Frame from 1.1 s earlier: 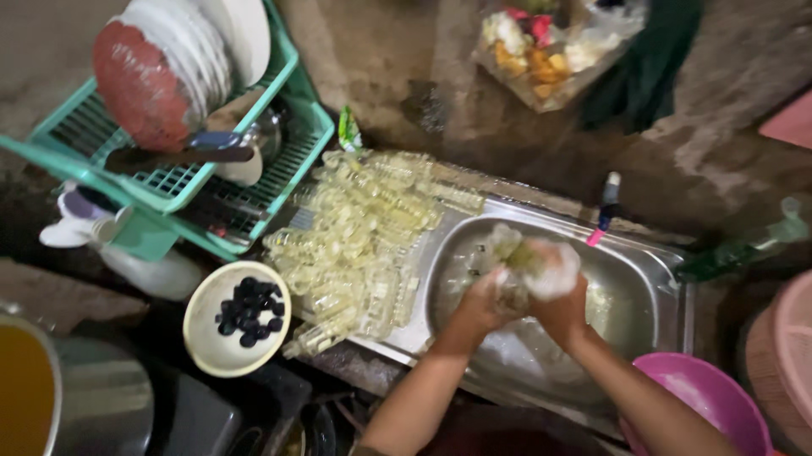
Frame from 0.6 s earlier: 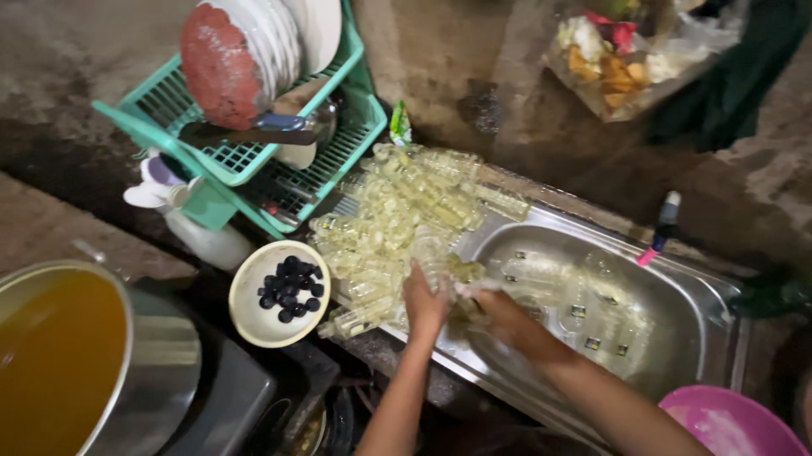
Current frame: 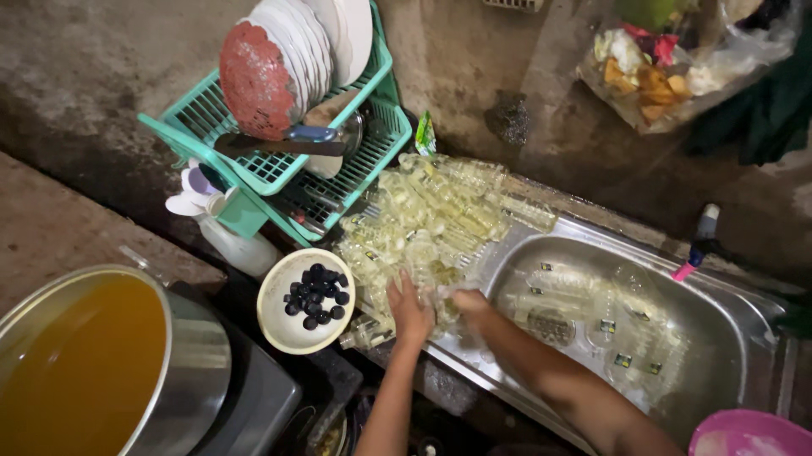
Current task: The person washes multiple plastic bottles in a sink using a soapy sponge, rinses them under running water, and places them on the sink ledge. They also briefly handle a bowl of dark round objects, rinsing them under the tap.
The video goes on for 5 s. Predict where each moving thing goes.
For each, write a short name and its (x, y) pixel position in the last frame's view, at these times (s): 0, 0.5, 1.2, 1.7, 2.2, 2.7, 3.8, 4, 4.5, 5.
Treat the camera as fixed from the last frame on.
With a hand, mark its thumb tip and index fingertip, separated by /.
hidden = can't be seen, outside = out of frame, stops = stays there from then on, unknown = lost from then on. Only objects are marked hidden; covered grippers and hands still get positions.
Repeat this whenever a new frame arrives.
soapy yellow-green sponge: (447, 281) (473, 307) (613, 348) (616, 348) (620, 355) (610, 367) (676, 300) (658, 310) (695, 251) (722, 254)
clear plastic bottle: (420, 275) (455, 288) (478, 302) stops
clear plastic bottle: hidden hidden hidden hidden hidden (543, 370) (620, 305) (632, 293) (660, 311) (659, 325)
left hand: (426, 296)/(401, 270) (448, 288)/(425, 259) (502, 342)/(500, 328) (499, 335)/(496, 322) (544, 340)/(534, 335) (523, 308)/(523, 320) (615, 259)/(650, 275) (632, 272)/(659, 282) (674, 348)/(645, 296) (679, 350)/(676, 313)
right hand: (439, 287)/(437, 295) (470, 294)/(463, 302) (615, 334)/(598, 343) (621, 337)/(603, 345) (640, 335)/(614, 340) (640, 359)/(609, 359) (643, 308)/(660, 288) (624, 317)/(650, 291) (670, 254)/(683, 231) (688, 259)/(710, 226)

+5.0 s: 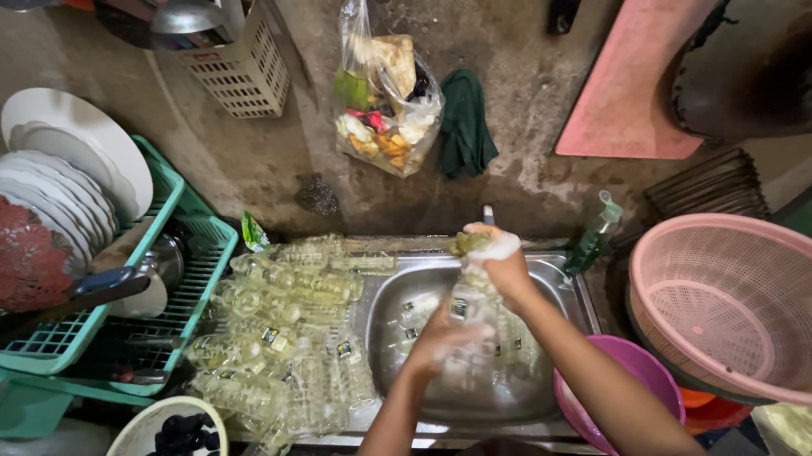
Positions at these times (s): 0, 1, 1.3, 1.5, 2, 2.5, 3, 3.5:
soapy yellow-green sponge: (483, 244) (443, 310) (470, 289) (449, 304) (478, 249) (495, 248) (447, 339) (424, 351)
clear plastic bottle: (471, 317) (434, 289) (432, 300) (434, 291) (467, 307) (471, 313) (435, 321) (376, 340)
left hand: (486, 330)/(481, 301) (423, 277)/(431, 277) (417, 279)/(442, 281) (427, 286)/(450, 298) (484, 329)/(461, 294) (480, 328)/(470, 301) (445, 328)/(427, 300) (395, 342)/(358, 325)
right hand: (467, 258)/(468, 228) (424, 331)/(436, 294) (445, 285)/(444, 283) (433, 314)/(430, 305) (463, 261)/(460, 238) (477, 249)/(477, 240) (425, 355)/(420, 331) (412, 361)/(412, 361)

